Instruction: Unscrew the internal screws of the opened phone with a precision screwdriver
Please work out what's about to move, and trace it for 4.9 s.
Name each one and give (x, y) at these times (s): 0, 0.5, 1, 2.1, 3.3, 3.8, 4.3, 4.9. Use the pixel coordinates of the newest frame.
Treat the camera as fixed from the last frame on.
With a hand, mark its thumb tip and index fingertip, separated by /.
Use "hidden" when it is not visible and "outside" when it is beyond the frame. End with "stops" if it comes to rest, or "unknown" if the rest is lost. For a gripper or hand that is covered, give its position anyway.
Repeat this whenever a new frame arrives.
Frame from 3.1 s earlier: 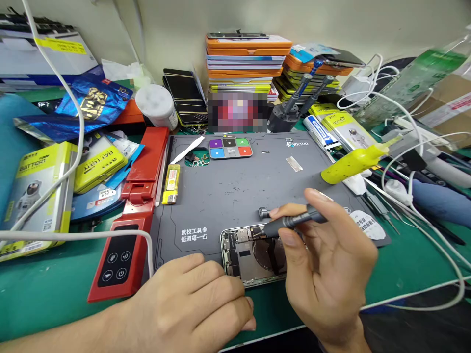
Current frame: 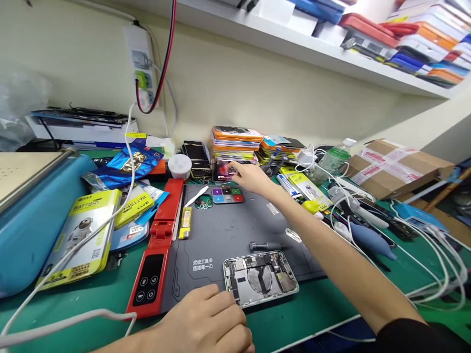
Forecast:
gray precision screwdriver: (262, 182) (253, 177) hidden (297, 227) (277, 268) (281, 269) (278, 267) (272, 265)
left hand: (256, 333)/(246, 335) (250, 317)/(246, 325) (246, 317)/(244, 324) (240, 295)/(236, 314) (245, 290)/(246, 299) (244, 292)/(250, 295) (243, 292)/(248, 297) (243, 298)/(249, 306)

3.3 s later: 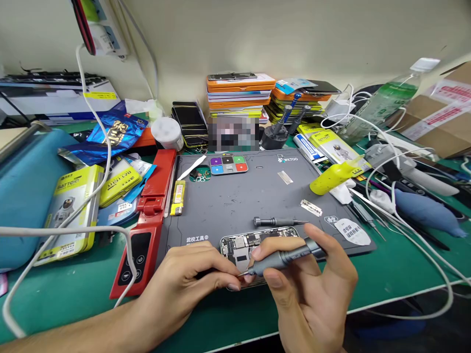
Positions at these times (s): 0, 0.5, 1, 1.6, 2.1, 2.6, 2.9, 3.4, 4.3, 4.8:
gray precision screwdriver: (283, 259) (291, 260) (285, 257) (278, 253) (272, 250) (283, 254) (287, 257) (286, 254) (288, 257) (283, 256)
left hand: (241, 276)/(243, 285) (240, 278)/(248, 283) (239, 278)/(245, 285) (238, 286)/(245, 296) (237, 287)/(245, 298) (239, 286)/(249, 290) (240, 281)/(254, 283) (238, 276)/(252, 284) (238, 277)/(251, 282) (238, 280)/(252, 290)
right hand: (273, 265)/(312, 228) (287, 265)/(327, 229) (285, 261)/(317, 225) (281, 255)/(299, 217) (278, 243)/(288, 208) (288, 251)/(311, 215) (287, 257)/(319, 221) (287, 256)/(318, 222) (288, 256)/(320, 226) (284, 255)/(311, 222)

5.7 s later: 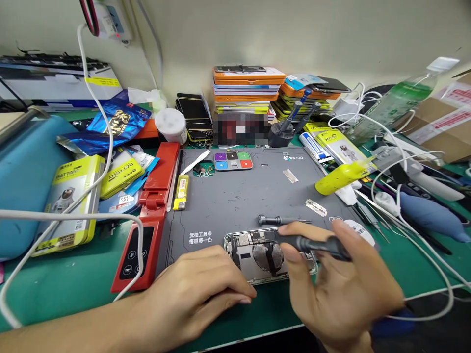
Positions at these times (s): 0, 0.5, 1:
gray precision screwdriver: (305, 243) (278, 232) (276, 235)
right hand: (282, 244)/(316, 215) (266, 237)/(283, 209) (265, 241)/(282, 213)

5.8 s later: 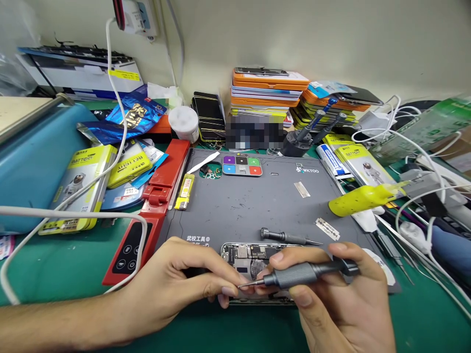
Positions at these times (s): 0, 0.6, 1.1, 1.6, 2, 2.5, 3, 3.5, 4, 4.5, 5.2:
gray precision screwdriver: (299, 275) (297, 276) (298, 278) (320, 265) (308, 256) (263, 245) (256, 242) (257, 241) (257, 241) (250, 239) (251, 241)
left hand: (239, 284)/(249, 290) (239, 287)/(250, 292) (243, 292)/(252, 300) (247, 303)/(257, 317) (246, 308)/(255, 326) (245, 309)/(250, 324) (244, 315)/(251, 327) (245, 312)/(250, 323) (243, 312)/(249, 322) (246, 311)/(249, 323) (245, 311)/(252, 325)
right hand: (301, 274)/(333, 248) (302, 276)/(332, 249) (306, 278)/(329, 244) (327, 263)/(364, 229) (282, 256)/(323, 233) (255, 254)/(269, 226) (251, 251)/(259, 223) (251, 250)/(258, 219) (252, 250)/(260, 219) (262, 254)/(262, 216) (267, 256)/(261, 219)

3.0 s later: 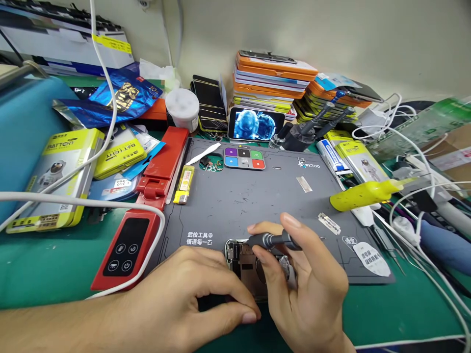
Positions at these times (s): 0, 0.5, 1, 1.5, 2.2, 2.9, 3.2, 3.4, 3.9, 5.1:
gray precision screwdriver: (270, 240) (270, 239) (271, 239) (264, 237) (265, 239) (265, 238) (264, 241) (265, 239) (266, 240) (292, 241)
right hand: (260, 249)/(280, 221) (260, 247)/(278, 216) (260, 248)/(280, 217) (273, 252)/(285, 214) (278, 253)/(283, 217) (268, 255)/(289, 215) (268, 253)/(285, 217) (273, 255)/(285, 217) (279, 256)/(289, 220) (279, 248)/(318, 211)

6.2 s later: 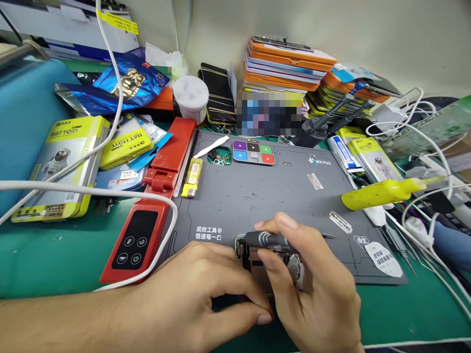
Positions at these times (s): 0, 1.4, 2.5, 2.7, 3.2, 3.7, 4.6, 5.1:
gray precision screwdriver: (268, 239) (323, 251) (335, 258) (336, 257) (330, 256) (329, 257) (324, 262) (350, 244)
left hand: (270, 314)/(279, 331) (270, 298)/(278, 312) (271, 281)/(276, 290) (267, 279)/(278, 287) (269, 281)/(281, 288) (271, 286)/(280, 294) (269, 295)/(290, 302) (275, 296)/(279, 314)
right hand: (266, 250)/(280, 215) (301, 255)/(366, 222) (352, 257)/(388, 213) (353, 257)/(390, 213) (351, 255)/(382, 209) (347, 253)/(375, 209) (350, 254)/(368, 208) (363, 245)/(419, 203)

